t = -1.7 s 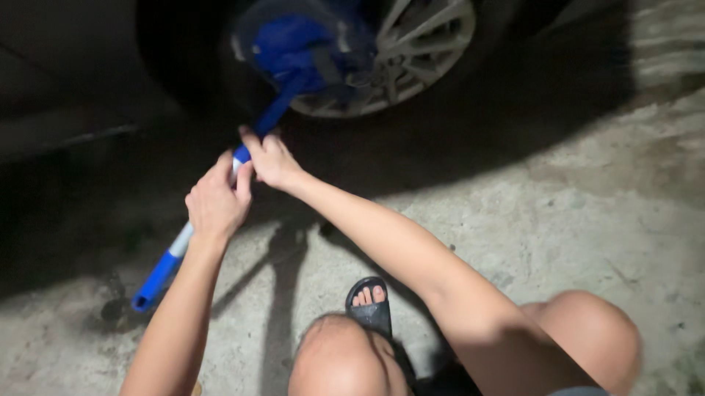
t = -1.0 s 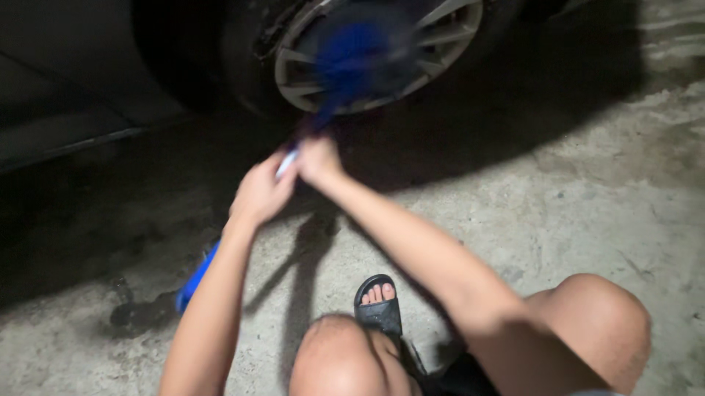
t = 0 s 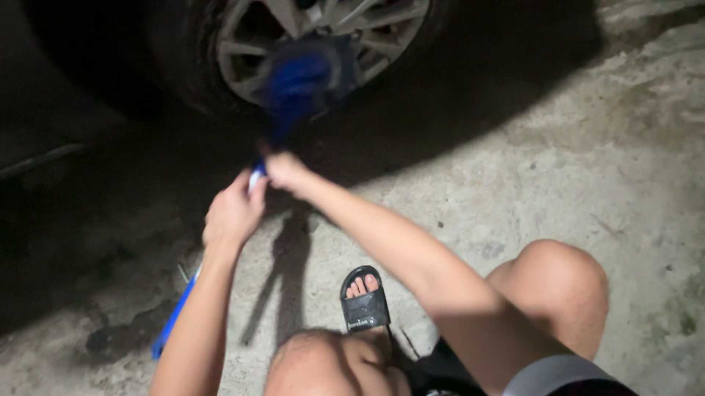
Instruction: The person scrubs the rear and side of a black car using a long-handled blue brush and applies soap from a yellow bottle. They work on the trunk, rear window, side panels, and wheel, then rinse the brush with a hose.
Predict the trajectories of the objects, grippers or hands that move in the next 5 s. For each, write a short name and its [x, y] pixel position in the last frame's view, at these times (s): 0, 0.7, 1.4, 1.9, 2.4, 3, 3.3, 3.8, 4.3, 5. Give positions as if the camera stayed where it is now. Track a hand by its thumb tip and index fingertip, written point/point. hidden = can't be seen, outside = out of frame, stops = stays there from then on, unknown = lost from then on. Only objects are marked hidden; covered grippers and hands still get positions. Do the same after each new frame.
long-handled blue car wash brush: [259, 172] [335, 117] [285, 145] [266, 133] [313, 113] [270, 179] [378, 91] [244, 163] [318, 90] [255, 187]
left hand: [264, 181]/[254, 173] [337, 124]/[328, 120] [287, 155]/[277, 135] [274, 135]/[274, 151] [316, 121]/[306, 139] [273, 184]/[264, 183] [375, 102]/[362, 103] [249, 171]/[253, 167] [319, 103]/[313, 100] [261, 192]/[252, 190]
right hand: [260, 146]/[265, 167] [346, 86]/[343, 90] [295, 109]/[297, 127] [274, 122]/[276, 113] [322, 84]/[331, 98] [275, 150]/[280, 172] [389, 61]/[382, 77] [236, 131]/[262, 139] [328, 50]/[334, 60] [254, 153]/[267, 187]

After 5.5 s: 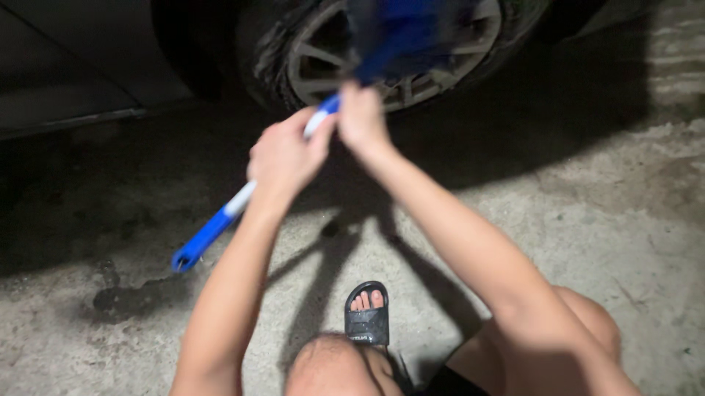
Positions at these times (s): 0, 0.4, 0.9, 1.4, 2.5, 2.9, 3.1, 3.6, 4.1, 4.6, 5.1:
long-handled blue car wash brush: [325, 111] [357, 104] [262, 166] [395, 107] [369, 54] outside outside outside outside outside outside
left hand: [333, 121]/[322, 118] [366, 111]/[351, 105] [271, 166]/[258, 151] [401, 118]/[386, 99] [376, 62]/[390, 52] outside outside outside outside outside outside
right hand: [348, 75]/[342, 111] [380, 73]/[370, 97] [265, 137]/[272, 145] [413, 82]/[401, 97] outside/[382, 13] [575, 48]/[543, 67] [699, 30]/[648, 59] [469, 17]/[469, 34] [672, 31]/[615, 90] [538, 100]/[512, 112] [508, 138]/[481, 148]

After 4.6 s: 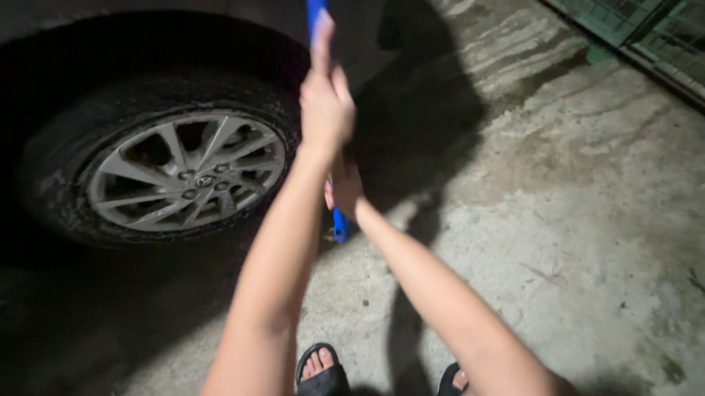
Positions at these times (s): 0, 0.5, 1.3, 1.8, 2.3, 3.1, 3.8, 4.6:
long-handled blue car wash brush: [323, 61] [377, 50] [351, 102] [348, 153] [346, 162] [359, 140] [301, 136] [329, 71]
left hand: [338, 66]/[322, 28] [386, 36]/outside [358, 116]/[344, 78] [354, 153]/[351, 121] [353, 166]/[348, 132] [365, 141]/[356, 148] [305, 144]/[307, 152] [331, 73]/[315, 83]
right hand: [339, 155]/[322, 172] [344, 188]/[326, 205] [335, 189]/[317, 208] [313, 214]/[295, 234] [328, 215]/[310, 236] [341, 196]/[322, 217] [291, 216]/[276, 244] [304, 178]/[292, 212]

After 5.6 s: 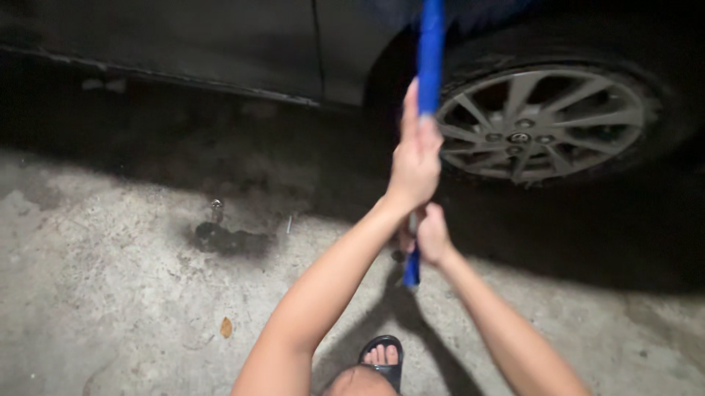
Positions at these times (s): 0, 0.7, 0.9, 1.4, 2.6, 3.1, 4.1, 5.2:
long-handled blue car wash brush: [427, 114] [385, 155] [377, 114] [370, 81] [390, 177] [270, 135] [322, 63] outside
left hand: [430, 114]/[410, 74] [383, 155]/[368, 126] [374, 113]/[354, 77] [368, 96]/[344, 60] [381, 174]/[392, 172] [255, 127]/[275, 123] [321, 64]/[335, 63] outside
right hand: [420, 194]/[405, 218] [384, 217]/[370, 236] [375, 191]/[364, 212] [374, 170]/[367, 194] [415, 228]/[417, 253] [306, 170]/[324, 194] [364, 150]/[361, 183] [331, 32]/[352, 94]

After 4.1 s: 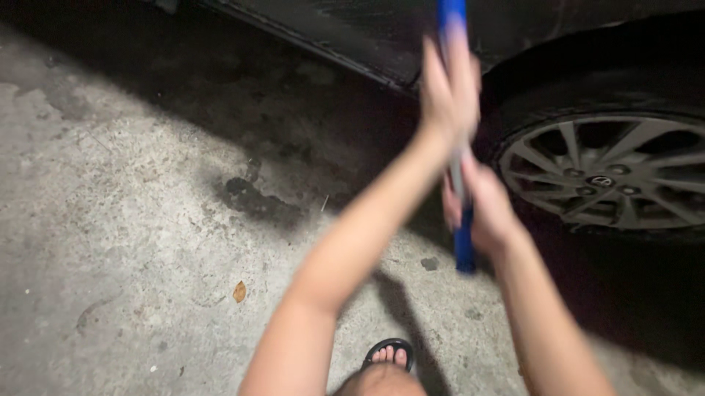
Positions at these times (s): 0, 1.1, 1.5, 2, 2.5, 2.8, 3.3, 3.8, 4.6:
long-handled blue car wash brush: [455, 49] outside outside hidden hidden hidden outside hidden hidden
left hand: [456, 51]/[459, 53] outside outside outside unknown
right hand: [469, 157]/[450, 190] [636, 31]/[624, 115] unknown

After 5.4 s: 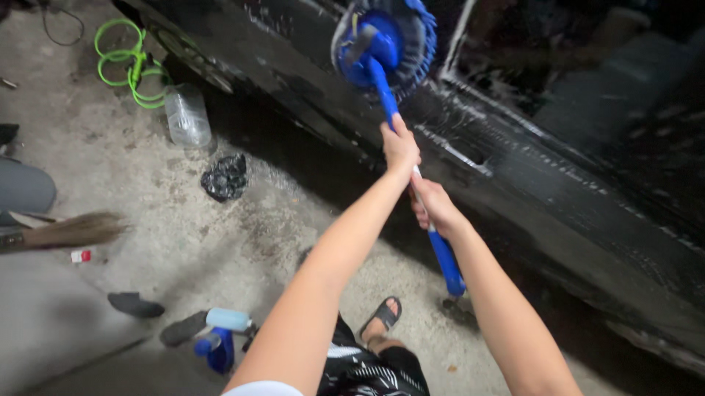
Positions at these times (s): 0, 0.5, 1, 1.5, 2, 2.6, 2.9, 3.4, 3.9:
long-handled blue car wash brush: [398, 125] [259, 58] [312, 91] [351, 145] [284, 102] [295, 109] [290, 109] [399, 177] [333, 136]
left hand: [398, 109]/[399, 119] [261, 50]/[273, 67] [313, 80]/[322, 97] [350, 132]/[350, 141] [279, 96]/[291, 102] [297, 113]/[295, 104] [290, 105]/[295, 109] [391, 182]/[390, 171] [327, 139]/[334, 137]
right hand: [412, 168]/[411, 191] [274, 104]/[273, 125] [323, 135]/[322, 159] [349, 189]/[337, 212] [296, 148]/[291, 159] [304, 138]/[300, 155] [302, 141]/[301, 155] [375, 192]/[375, 183] [328, 161]/[317, 171]

